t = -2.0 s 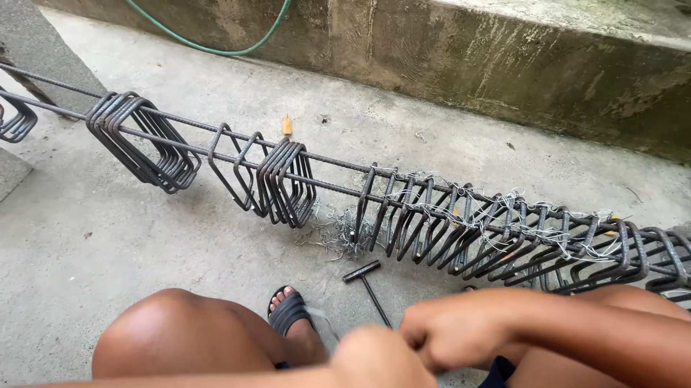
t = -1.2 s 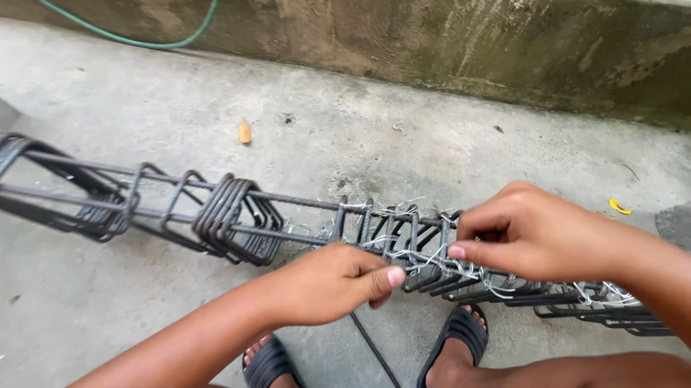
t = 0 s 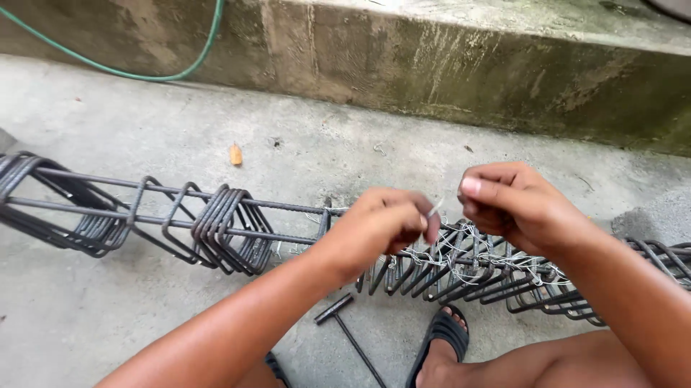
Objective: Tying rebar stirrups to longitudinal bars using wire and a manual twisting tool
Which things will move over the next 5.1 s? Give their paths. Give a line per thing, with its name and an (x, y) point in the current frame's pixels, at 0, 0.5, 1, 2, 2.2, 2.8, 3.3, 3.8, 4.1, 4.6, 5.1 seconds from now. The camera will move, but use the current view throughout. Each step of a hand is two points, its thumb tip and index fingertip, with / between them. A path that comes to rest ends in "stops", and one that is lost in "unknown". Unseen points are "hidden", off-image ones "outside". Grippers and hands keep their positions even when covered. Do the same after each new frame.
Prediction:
thin bent silver tie wire: (437, 208) (409, 137) (401, 125) hidden hidden hidden hidden (327, 184) (337, 181) (346, 130) (472, 211)
left hand: (416, 221)/(431, 238) (381, 141)/(399, 161) (376, 132)/(392, 150) (395, 147)/(387, 166) (424, 183)/(399, 183) (404, 218)/(380, 226) (360, 161)/(341, 199) (319, 177)/(321, 187) (315, 161)/(325, 176) (358, 154)/(370, 164) (435, 239)/(456, 248)
right hand: (470, 185)/(477, 210) (444, 140)/(429, 199) (426, 143)/(405, 165) (394, 209)/(412, 218) (411, 222)/(427, 228) (401, 265)/(423, 272) (385, 243)/(413, 247) (369, 197)/(375, 196) (361, 199)/(372, 204) (371, 218)/(371, 211) (478, 97)/(418, 126)

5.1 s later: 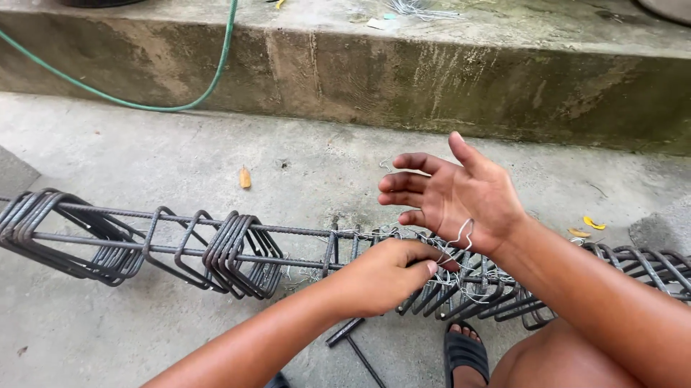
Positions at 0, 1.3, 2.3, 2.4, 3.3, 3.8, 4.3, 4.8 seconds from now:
thin bent silver tie wire: (460, 237) (427, 234) hidden hidden (397, 197) (390, 206) (342, 212) (326, 244)
left hand: (426, 267)/(449, 274) (417, 242)/(426, 238) (419, 211)/(429, 218) (410, 205)/(419, 210) (389, 204)/(392, 190) (382, 210)/(383, 202) (338, 218)/(331, 219) (321, 247)/(315, 250)
right hand: (455, 131)/(400, 162) (405, 174)/(372, 185) (385, 210)/(358, 189) (394, 177)/(371, 166) (395, 209)/(401, 224) (401, 221)/(404, 238) (417, 229)/(403, 234) (409, 250)/(404, 255)

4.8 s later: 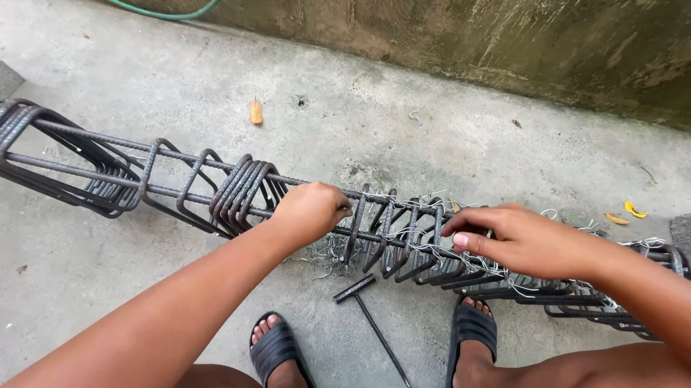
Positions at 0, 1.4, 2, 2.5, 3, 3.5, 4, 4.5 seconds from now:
thin bent silver tie wire: (350, 209) (356, 225) hidden hidden (356, 233) (358, 234) (364, 227) hidden
left hand: (345, 213)/(336, 214) (353, 232)/(351, 227) (353, 230)/(350, 229) (351, 231)/(349, 228) (349, 240)/(349, 236) (355, 244)/(354, 239) (354, 243)/(350, 237) (329, 332)/(322, 318)
right hand: (460, 237)/(448, 240) (426, 262)/(426, 255) (371, 259)/(380, 257) (367, 256)/(370, 252) (364, 230)/(369, 234) (363, 226)/(367, 230) (367, 217)/(369, 224) (522, 192)/(508, 195)

